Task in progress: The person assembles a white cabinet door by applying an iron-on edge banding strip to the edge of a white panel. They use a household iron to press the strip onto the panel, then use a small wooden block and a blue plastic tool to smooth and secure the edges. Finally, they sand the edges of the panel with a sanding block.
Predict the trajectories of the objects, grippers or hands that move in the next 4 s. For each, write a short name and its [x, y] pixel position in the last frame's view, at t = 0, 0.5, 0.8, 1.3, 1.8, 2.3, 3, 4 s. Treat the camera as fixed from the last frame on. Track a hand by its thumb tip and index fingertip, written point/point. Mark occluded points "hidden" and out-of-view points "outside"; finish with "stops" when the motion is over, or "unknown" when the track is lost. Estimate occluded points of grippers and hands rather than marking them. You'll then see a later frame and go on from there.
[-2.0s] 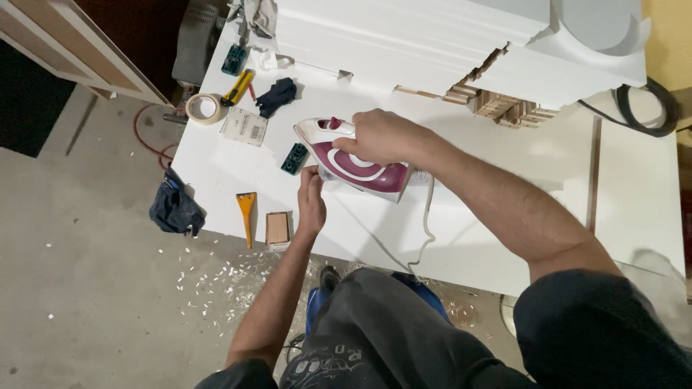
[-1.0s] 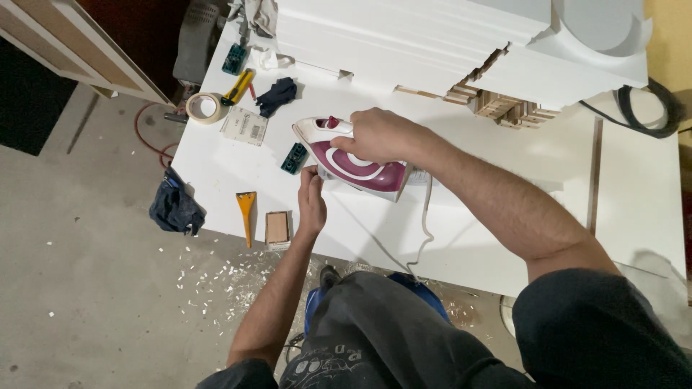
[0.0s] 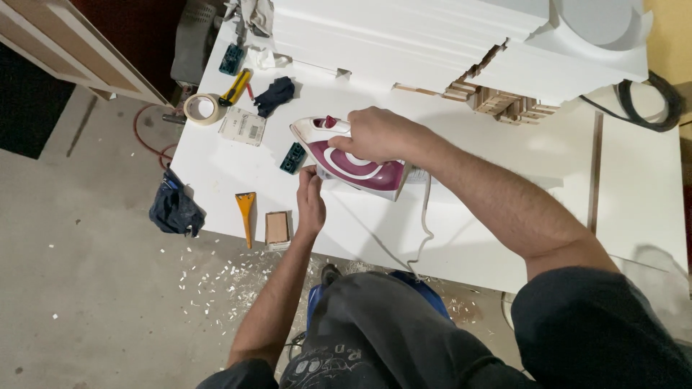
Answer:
purple and white clothes iron: [350, 159] [353, 157] [375, 161] [446, 168] [541, 179] [634, 188] [657, 193] [531, 177]
folded sheet of paper: [344, 180] [334, 177] [331, 171] [374, 178] [420, 181] [451, 180] [456, 181] [400, 174]
left hand: [314, 177]/[322, 173] [326, 173]/[326, 172] [329, 170]/[331, 170] [376, 176]/[378, 176] [434, 182]/[434, 183] [463, 184]/[462, 185] [464, 185]/[462, 186] [400, 179]/[402, 181]
right hand: [334, 138]/[358, 138] [336, 138]/[358, 137] [356, 140]/[379, 140] [417, 149]/[438, 149] [498, 158]/[512, 159] [580, 168]/[586, 165] [603, 172]/[608, 169] [491, 158]/[506, 159]

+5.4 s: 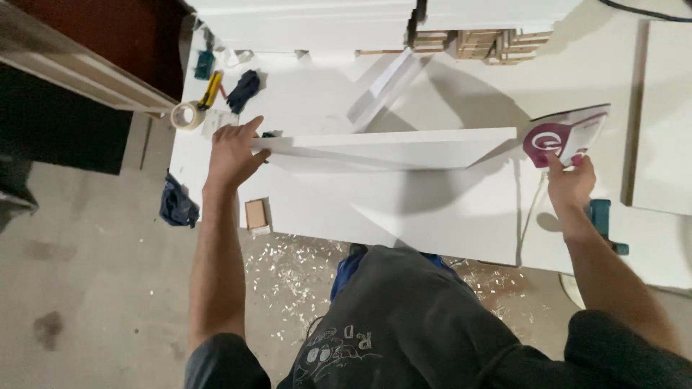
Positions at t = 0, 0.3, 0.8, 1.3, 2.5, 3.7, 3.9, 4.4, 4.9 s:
purple and white clothes iron: [562, 136] [551, 142] [538, 153] stops
white rectangular panel: [384, 148] [378, 155] [375, 153] [375, 153] [374, 158] [380, 151] [370, 152] [383, 158] [379, 151]
small wooden block: [256, 214] [256, 214] [256, 214] [256, 206] [439, 119] [344, 131] [285, 136] [248, 145] [361, 139]
left hand: [269, 152]/[261, 118] [263, 158]/[240, 117] [264, 175]/[243, 151] [265, 215]/[248, 204] [373, 167]/[364, 131] [299, 154]/[279, 140] [298, 153]/[278, 139] [299, 155]/[281, 139] [293, 154]/[273, 137]
right hand: [552, 154]/[569, 167] [539, 157]/[555, 170] [430, 199]/[437, 192] [400, 162]/[403, 155] [427, 149]/[433, 104] [339, 153]/[355, 132] [284, 155]/[293, 132] [250, 156]/[244, 129] [360, 152]/[361, 126]

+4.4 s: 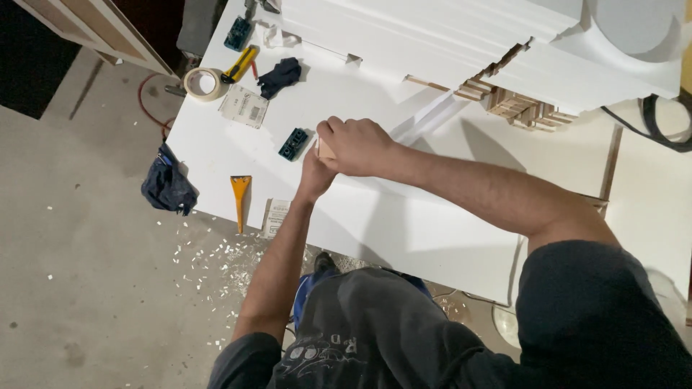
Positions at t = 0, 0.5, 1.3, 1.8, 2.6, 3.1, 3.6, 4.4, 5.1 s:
white rectangular panel: [427, 188] [423, 180] [395, 178] [414, 180] [432, 186] [400, 178] [401, 176] [390, 170] [424, 181]
small wooden block: [325, 148] [444, 172] [559, 195] [471, 174] [342, 151] [500, 187] [546, 250] [537, 268] [537, 268]
large teal end cutter with knob: [585, 286] [585, 286] [585, 286] [585, 286] [585, 286] [585, 286] [585, 286] [565, 291] [389, 211]
left hand: [352, 167]/[335, 146] [352, 166]/[331, 141] [327, 160]/[305, 149] [344, 169]/[327, 149] [356, 168]/[335, 150] [348, 169]/[328, 150] [335, 162]/[314, 151] [328, 158]/[318, 138] [336, 158]/[325, 136]
right hand: [327, 160]/[326, 130] [443, 185]/[446, 159] [565, 213]/[568, 192] [473, 190]/[471, 165] [337, 169]/[342, 140] [502, 202]/[504, 178] [553, 263]/[555, 244] [565, 276]/[559, 271] [390, 219]/[400, 198]

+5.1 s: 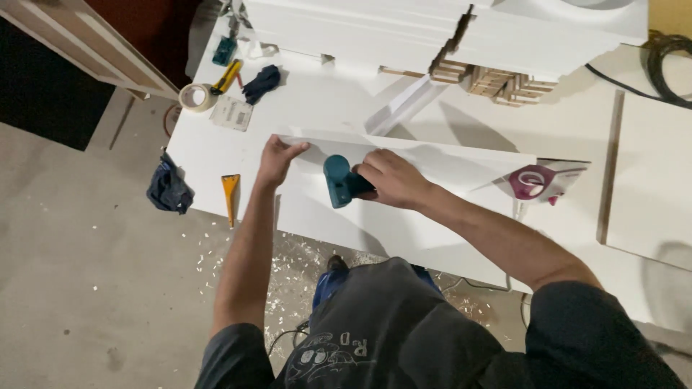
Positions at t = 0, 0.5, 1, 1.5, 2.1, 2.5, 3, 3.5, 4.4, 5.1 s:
white rectangular panel: [405, 164] [413, 163] [411, 163] [405, 163] [394, 157] [394, 155] [397, 154] [403, 164] [408, 159] [406, 154]
large teal end cutter with knob: [344, 182] [273, 149] [274, 140] [275, 132] [274, 128] [273, 128] [239, 146] [251, 240] [402, 142] [527, 128]
left hand: [312, 146]/[301, 128] [303, 149]/[305, 147] [303, 152]/[305, 143] [313, 159]/[304, 141] [252, 112]/[278, 127] [275, 107]/[275, 128] [236, 155]/[216, 130] [248, 254]/[255, 202] [401, 172]/[383, 144] [519, 142]/[497, 134]
right hand: [354, 194]/[362, 173] [291, 161]/[299, 149] [297, 157]/[297, 143] [300, 154]/[299, 133] [295, 147]/[304, 133] [291, 145]/[304, 137] [276, 166]/[302, 129] [311, 149]/[312, 135] [500, 168]/[511, 157] [493, 166]/[501, 163]

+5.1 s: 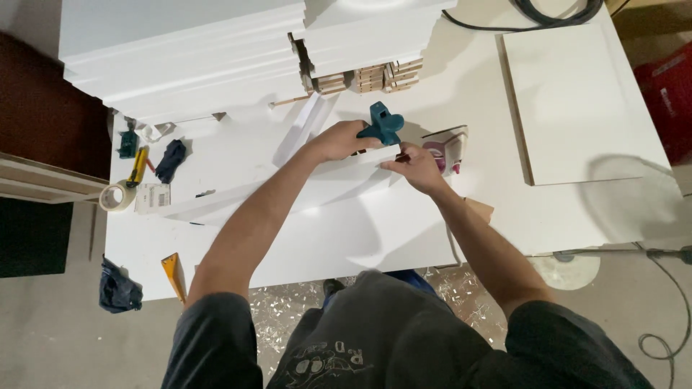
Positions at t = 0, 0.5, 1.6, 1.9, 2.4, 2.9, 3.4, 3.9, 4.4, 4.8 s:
white rectangular panel: [297, 186] [296, 190] [283, 191] [280, 197] [292, 186] [294, 191] [300, 216] [312, 241] [330, 239] [337, 231]
large teal end cutter with knob: [382, 125] [390, 133] [398, 142] [401, 146] [477, 194] [521, 238] [520, 229] stops
left hand: [381, 140]/[369, 136] [388, 148]/[378, 140] [385, 159]/[379, 138] [385, 161]/[381, 139] [380, 163]/[372, 117] [351, 172]/[358, 141] [287, 230]/[297, 206] [315, 292]/[319, 273] [290, 304]/[290, 285] [296, 296]/[295, 275]
right hand: [381, 165]/[390, 158] [380, 162]/[391, 159] [399, 143]/[400, 147] [390, 139]/[398, 144] [467, 198]/[462, 192] [528, 231]/[531, 240] [457, 234]/[463, 231] [364, 268]/[369, 271] [381, 274]/[381, 274] [382, 268]/[383, 270]

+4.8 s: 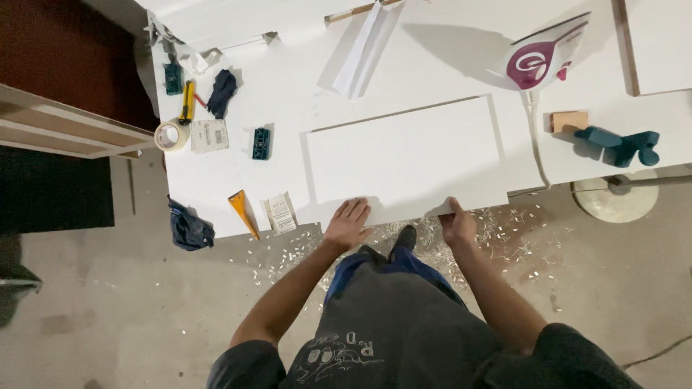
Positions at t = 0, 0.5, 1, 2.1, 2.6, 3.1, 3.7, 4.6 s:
small dark teal edge trimmer: [261, 144] [263, 140] [330, 196] [316, 244] [328, 239] [449, 214] [581, 208] [519, 149]
left hand: [371, 228]/[369, 207] [277, 151]/[256, 139] [321, 190]/[332, 192] [389, 201]/[408, 181] [389, 201]/[407, 179] [392, 199]/[410, 180] [397, 198]/[415, 180] [399, 197]/[413, 179]
right hand: [456, 199]/[453, 202] [469, 216]/[446, 221] [340, 234]/[349, 229] [327, 241]/[332, 242] [346, 233]/[352, 234] [457, 207]/[458, 209] [587, 205]/[592, 206] [570, 118]/[584, 103]

